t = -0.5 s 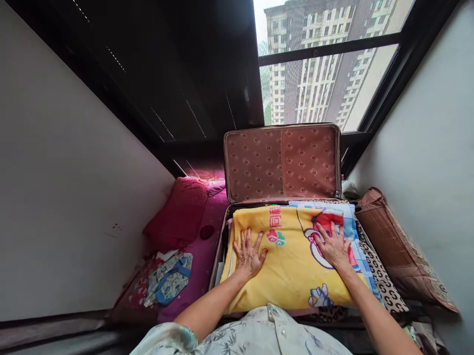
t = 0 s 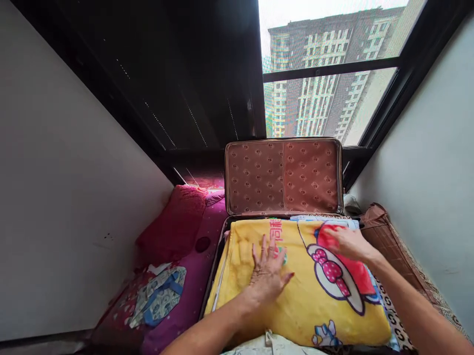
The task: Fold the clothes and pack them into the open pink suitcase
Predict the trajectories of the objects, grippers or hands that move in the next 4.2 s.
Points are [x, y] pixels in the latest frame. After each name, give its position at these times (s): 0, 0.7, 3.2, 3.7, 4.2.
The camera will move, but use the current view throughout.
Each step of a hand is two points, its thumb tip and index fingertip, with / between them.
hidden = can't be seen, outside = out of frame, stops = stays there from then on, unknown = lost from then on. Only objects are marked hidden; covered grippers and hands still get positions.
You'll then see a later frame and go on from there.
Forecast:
black suitcase with pink patterned lining: [290, 237] [289, 229] [296, 290] [298, 301] [300, 289]
left hand: [288, 274]/[284, 249] [297, 279]/[298, 254] [205, 325]/[200, 324] [209, 289]/[206, 269] [258, 303]/[257, 276]
right hand: [325, 244]/[320, 230] [283, 148]/[283, 137] outside/[378, 339] [377, 307]/[373, 281] [323, 307]/[322, 284]

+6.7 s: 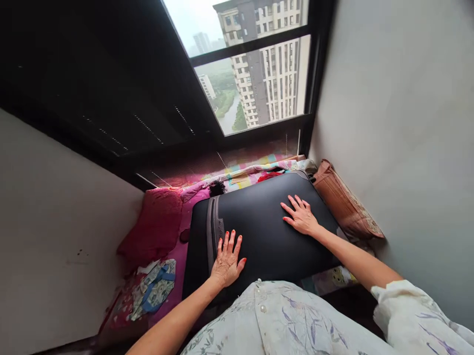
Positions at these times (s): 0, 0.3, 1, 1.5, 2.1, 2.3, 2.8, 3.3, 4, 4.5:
black suitcase with pink patterned lining: [259, 232] [265, 229] [265, 230] [264, 224] [264, 226] [263, 224] [263, 226] [267, 219] [259, 218] [257, 218]
left hand: [241, 257]/[241, 237] [239, 262]/[242, 240] [248, 269]/[242, 240] stops

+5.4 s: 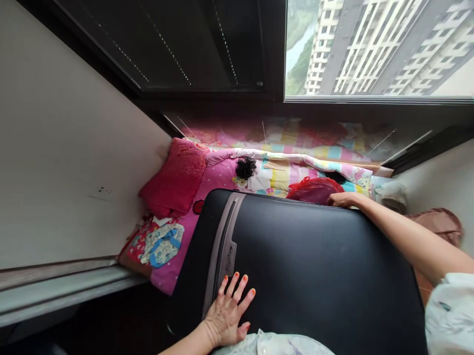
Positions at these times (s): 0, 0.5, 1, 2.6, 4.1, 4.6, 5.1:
black suitcase with pink patterned lining: [300, 271] [291, 275] [285, 280] [275, 296] [279, 319] [273, 321] [282, 309]
left hand: [251, 322]/[254, 289] [253, 321]/[256, 288] [249, 312]/[255, 290] [252, 319]/[258, 291] [204, 340]/[218, 342] [191, 325]/[180, 333] [171, 327]/[160, 336]
right hand: [327, 201]/[329, 202] [341, 208]/[342, 207] [386, 222]/[389, 222] outside outside/[200, 352] outside outside/[267, 354]

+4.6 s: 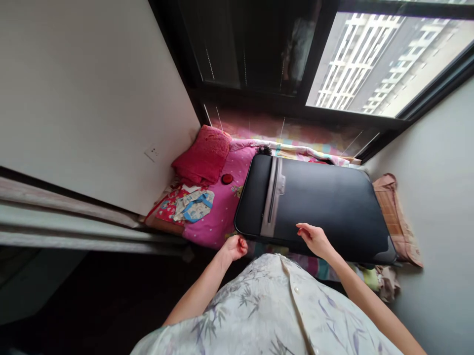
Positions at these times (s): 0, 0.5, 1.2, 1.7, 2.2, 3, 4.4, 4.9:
black suitcase with pink patterned lining: [311, 207] [314, 205] [309, 206] [302, 203] [305, 203] [306, 203] [315, 203] [313, 203]
left hand: [244, 238]/[239, 239] [233, 235]/[229, 237] [246, 173]/[246, 177] [255, 163]/[253, 167] [247, 171]/[250, 168] unknown
right hand: [301, 232]/[294, 228] [318, 226]/[310, 223] [316, 225]/[308, 222] [312, 224]/[308, 222] [312, 225]/[310, 223] [313, 224]/[309, 222] [315, 225]/[314, 221] [261, 251]/[264, 258]

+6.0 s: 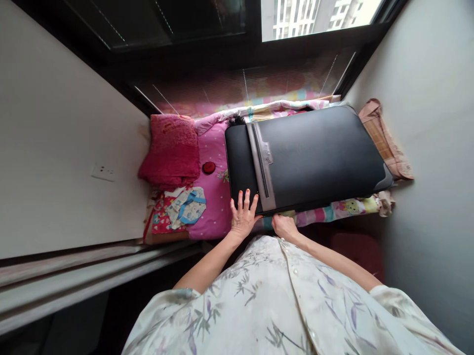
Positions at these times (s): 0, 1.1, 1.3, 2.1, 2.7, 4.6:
black suitcase with pink patterned lining: [304, 161] [297, 163] [294, 165] [292, 166] [293, 165] [296, 164]
left hand: [259, 215]/[257, 196] [289, 191]/[276, 182] [312, 199]/[314, 173] [309, 203]/[310, 180] [302, 194]/[309, 180] [286, 170]/[282, 154]
right hand: [273, 220]/[274, 222] [343, 204]/[340, 205] [345, 204]/[342, 205] [383, 193]/[379, 194] [381, 171]/[378, 174] [338, 109]/[341, 109]

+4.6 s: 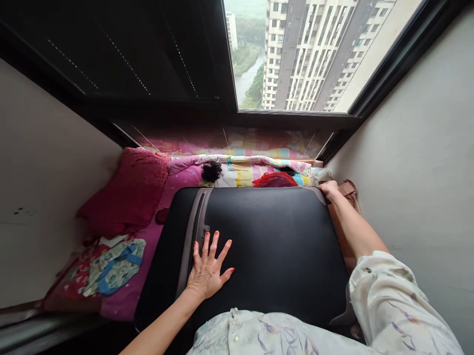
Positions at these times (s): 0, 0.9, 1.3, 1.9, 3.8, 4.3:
black suitcase with pink patterned lining: [250, 251] [244, 252] [247, 254] [255, 259] [258, 214] [257, 206]
left hand: [230, 264]/[230, 241] [233, 266]/[231, 240] [229, 263]/[230, 239] [166, 280]/[158, 263] [136, 132]/[132, 140] [184, 153]/[183, 149]
right hand: [315, 185]/[318, 186] [288, 184]/[288, 179] [293, 187]/[296, 181] [343, 291]/[349, 280] unknown

